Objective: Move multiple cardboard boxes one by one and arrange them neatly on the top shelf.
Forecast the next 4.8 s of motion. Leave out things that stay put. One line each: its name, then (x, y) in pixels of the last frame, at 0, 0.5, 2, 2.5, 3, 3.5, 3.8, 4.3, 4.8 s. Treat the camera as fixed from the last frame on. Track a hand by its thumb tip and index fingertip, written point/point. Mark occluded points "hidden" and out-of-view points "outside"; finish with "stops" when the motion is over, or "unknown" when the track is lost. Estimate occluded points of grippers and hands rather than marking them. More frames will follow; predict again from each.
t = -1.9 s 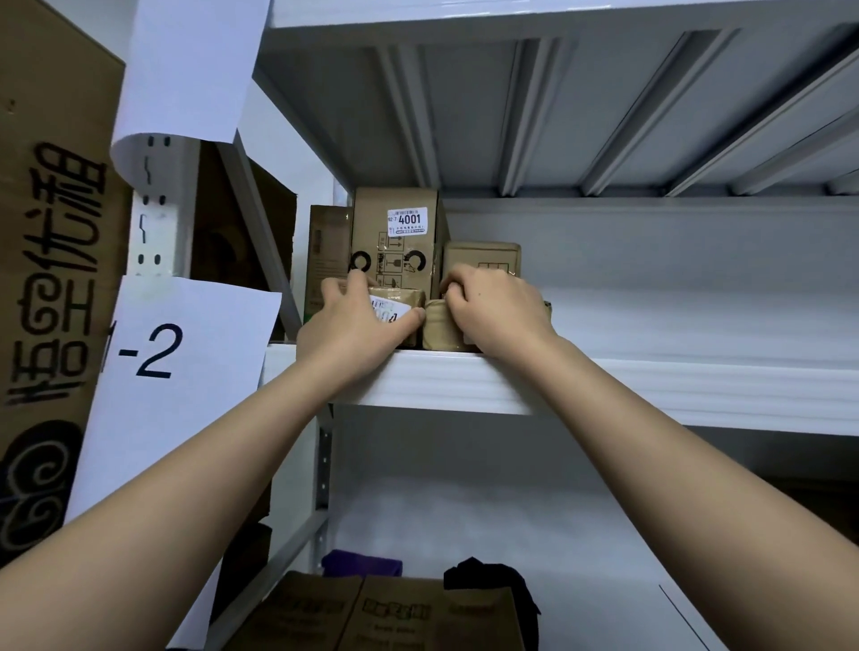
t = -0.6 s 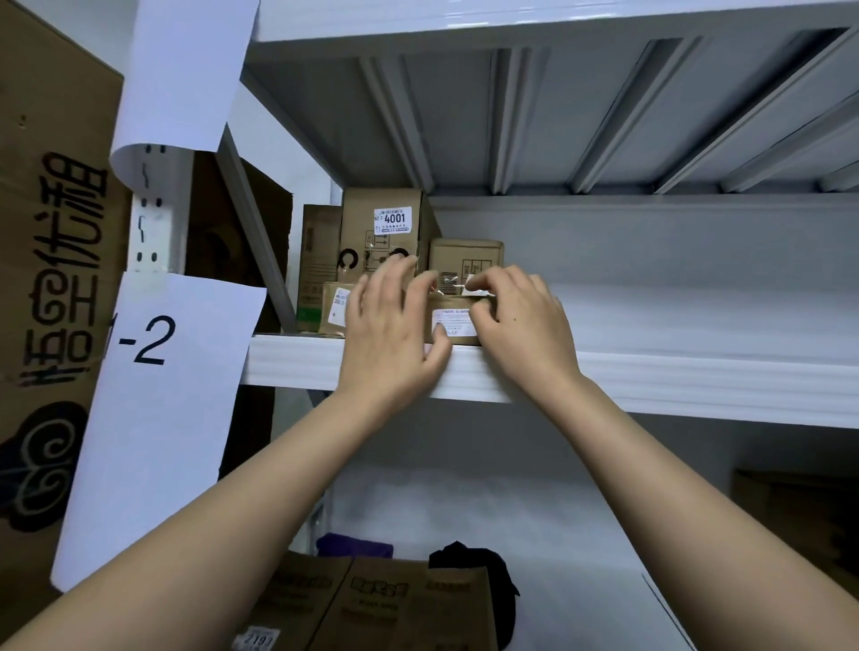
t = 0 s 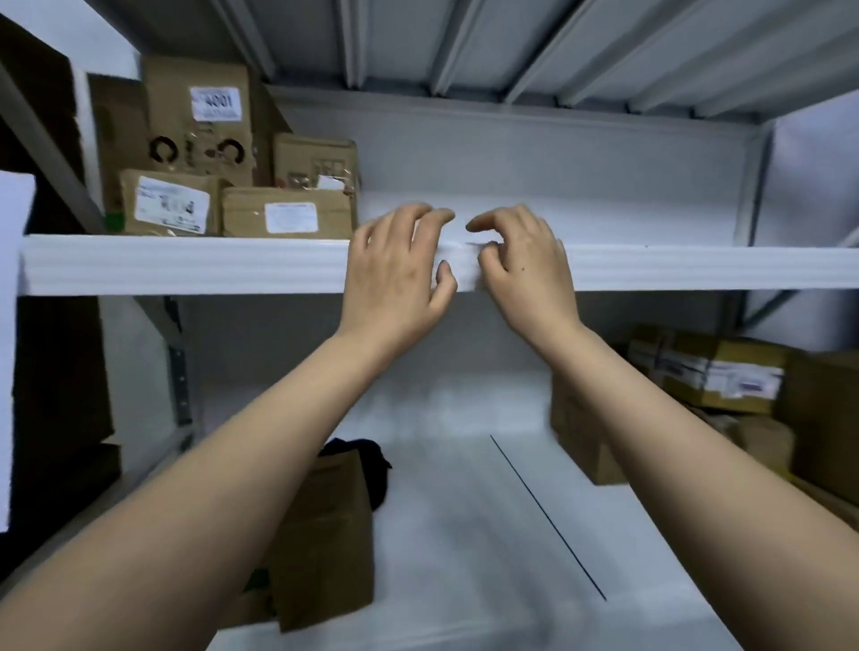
small brown box with printed text and white sticker: (584, 430) (584, 430) (584, 430) (580, 439) (573, 452) (566, 471) (568, 456) (562, 443) (568, 448)
left hand: (439, 264)/(439, 221) (539, 372)/(538, 336) (629, 467)/(605, 441) (634, 442)/(599, 421) (619, 424)/(599, 436) (596, 436)/(607, 447) (604, 438)/(603, 440) (614, 448)/(594, 438) (601, 410)/(586, 422)
right hand: (494, 244)/(471, 225) (594, 375)/(577, 352) (651, 463)/(647, 442) (641, 433)/(644, 409) (629, 422)/(633, 418) (633, 440)/(625, 443) (639, 434)/(631, 432) (639, 449)/(632, 435) (655, 425)/(628, 434)

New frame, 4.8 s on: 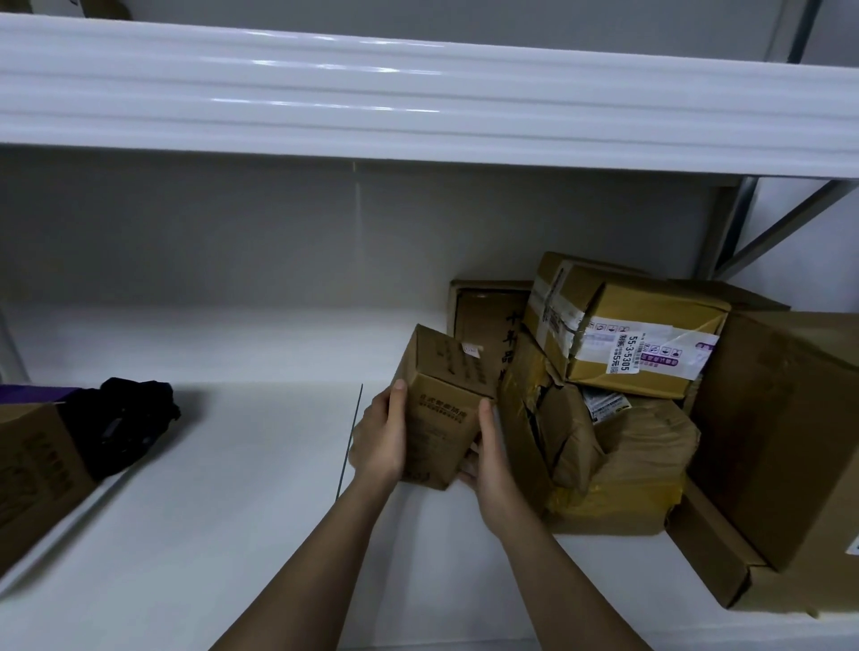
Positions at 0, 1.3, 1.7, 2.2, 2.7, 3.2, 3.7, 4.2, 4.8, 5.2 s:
small brown box with printed text and white sticker: (440, 407) (431, 409) (431, 428) (397, 423) (323, 415) (360, 390) (667, 286) outside outside (154, 2)
left hand: (391, 375)/(398, 385) (405, 398)/(412, 375) (385, 371)/(443, 397) (348, 369)/(409, 400) (217, 359)/(284, 395) (106, 337)/(227, 342) unknown
right hand: (482, 401)/(460, 407) (475, 372)/(469, 353) (464, 372)/(452, 359) (418, 383)/(430, 340) (258, 392)/(353, 330) (90, 379)/(352, 275) unknown

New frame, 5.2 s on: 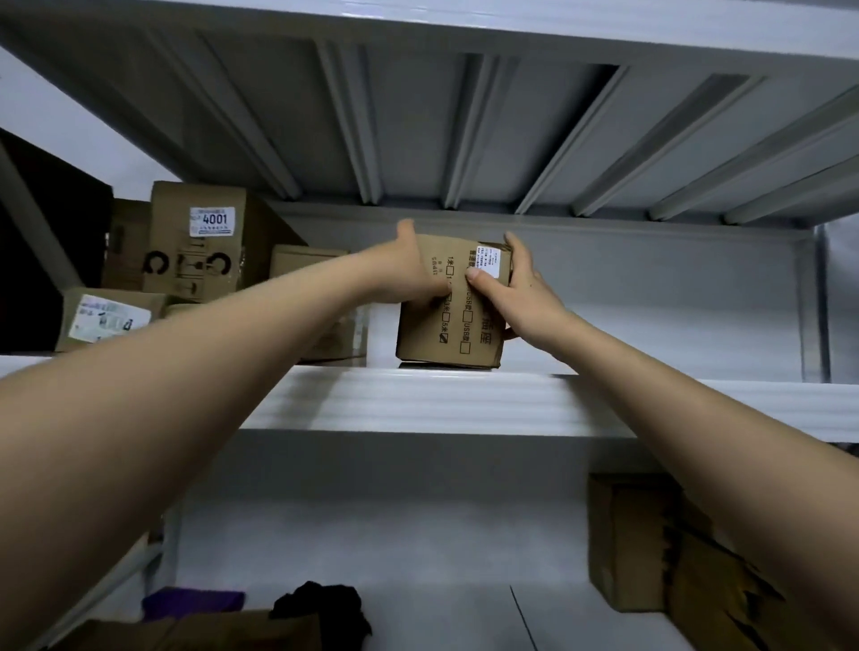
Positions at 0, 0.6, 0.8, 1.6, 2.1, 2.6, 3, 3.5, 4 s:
small brown box with printed text and white sticker: (452, 302) (404, 319) (399, 317) (395, 318) (391, 321) (394, 322) (402, 317) stops
left hand: (450, 282)/(407, 217) (337, 297)/(342, 286) (323, 300)/(328, 296) (332, 312)/(329, 311) (330, 311)/(325, 311) (330, 312)/(325, 313) (335, 296)/(336, 289) (475, 310)/(475, 317) (685, 363)/(685, 346)
right hand: (464, 264)/(503, 230) (394, 289)/(403, 273) (401, 300)/(409, 277) (395, 346)/(396, 328) (399, 350)/(399, 342) (396, 346)/(393, 346) (398, 326)/(407, 336) (539, 327)/(529, 336) (789, 368)/(747, 357)

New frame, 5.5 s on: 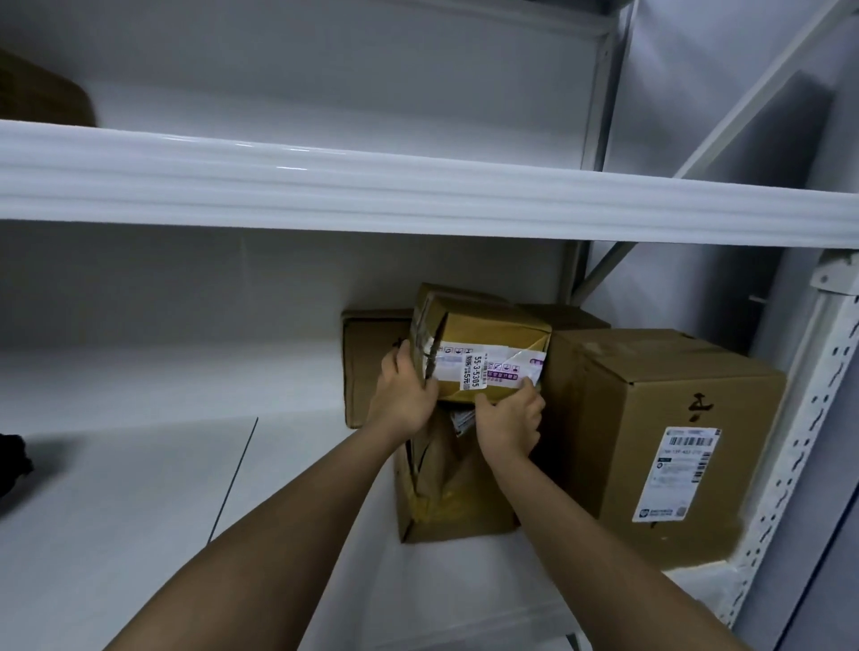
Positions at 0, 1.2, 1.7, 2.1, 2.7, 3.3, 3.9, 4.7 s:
yellow-brown box with white and purple tape: (481, 346) (429, 332) (356, 337) (315, 389) (269, 463) (335, 488) hidden hidden
left hand: (437, 369)/(406, 334) (352, 316)/(403, 329) (247, 349)/(320, 338) (184, 430)/(279, 394) (0, 567)/(177, 503) (11, 482)/(224, 464) unknown
right hand: (477, 390)/(527, 375) (474, 338)/(504, 327) (408, 342)/(444, 313) (371, 393)/(407, 344) (270, 579)/(471, 376) unknown

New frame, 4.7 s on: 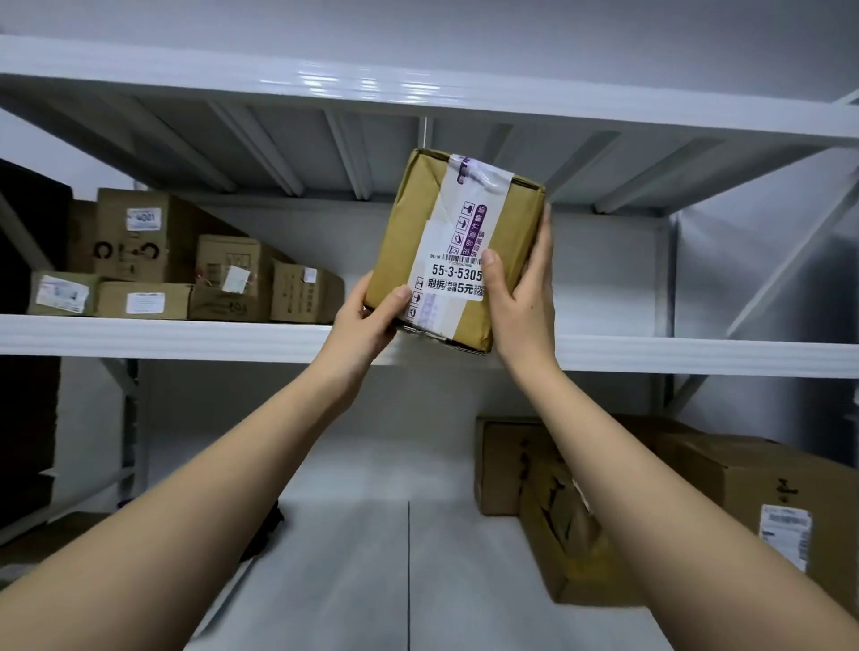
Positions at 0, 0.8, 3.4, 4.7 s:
yellow-brown box with white and purple tape: (456, 251) (389, 268) (358, 277) (358, 277)
left hand: (408, 287)/(406, 274) (375, 287)/(345, 260) (342, 291)/(340, 297) (523, 418)/(526, 372)
right hand: (489, 245)/(550, 204) (405, 266)/(427, 251) (388, 291)/(392, 297) (566, 418)/(560, 375)

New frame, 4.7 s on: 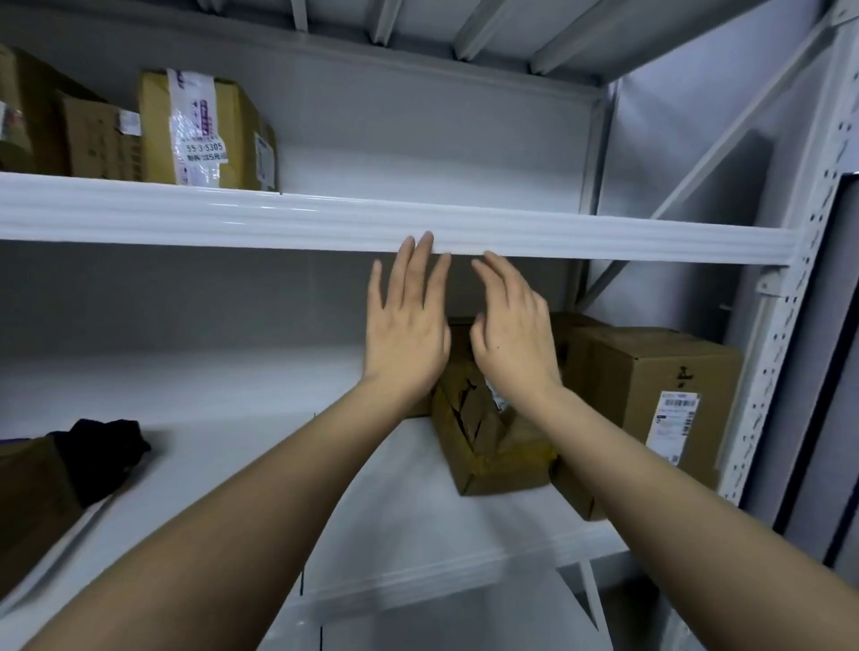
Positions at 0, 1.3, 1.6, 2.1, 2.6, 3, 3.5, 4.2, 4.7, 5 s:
crumpled cardboard box with yellow tape: (490, 440) (496, 423) (468, 433) (442, 438) (441, 434) (434, 435) (438, 442) (466, 442) (450, 434) (449, 433)
left hand: (432, 318)/(437, 258) (495, 415)/(486, 384) (456, 413)/(446, 385) (450, 402)/(424, 389) (454, 421)/(447, 399) (397, 441)/(402, 403) (417, 413)/(390, 396) (498, 455)/(446, 408) (461, 456)/(423, 447) (459, 484)/(427, 460)
right hand: (485, 316)/(480, 263) (536, 400)/(543, 398) (527, 399)/(520, 406) (485, 425)/(500, 411) (501, 406)/(517, 402) (514, 397)/(523, 401) (509, 411)/(515, 407) (502, 427)/(519, 408) (478, 474)/(502, 422) (478, 479)/(501, 427)

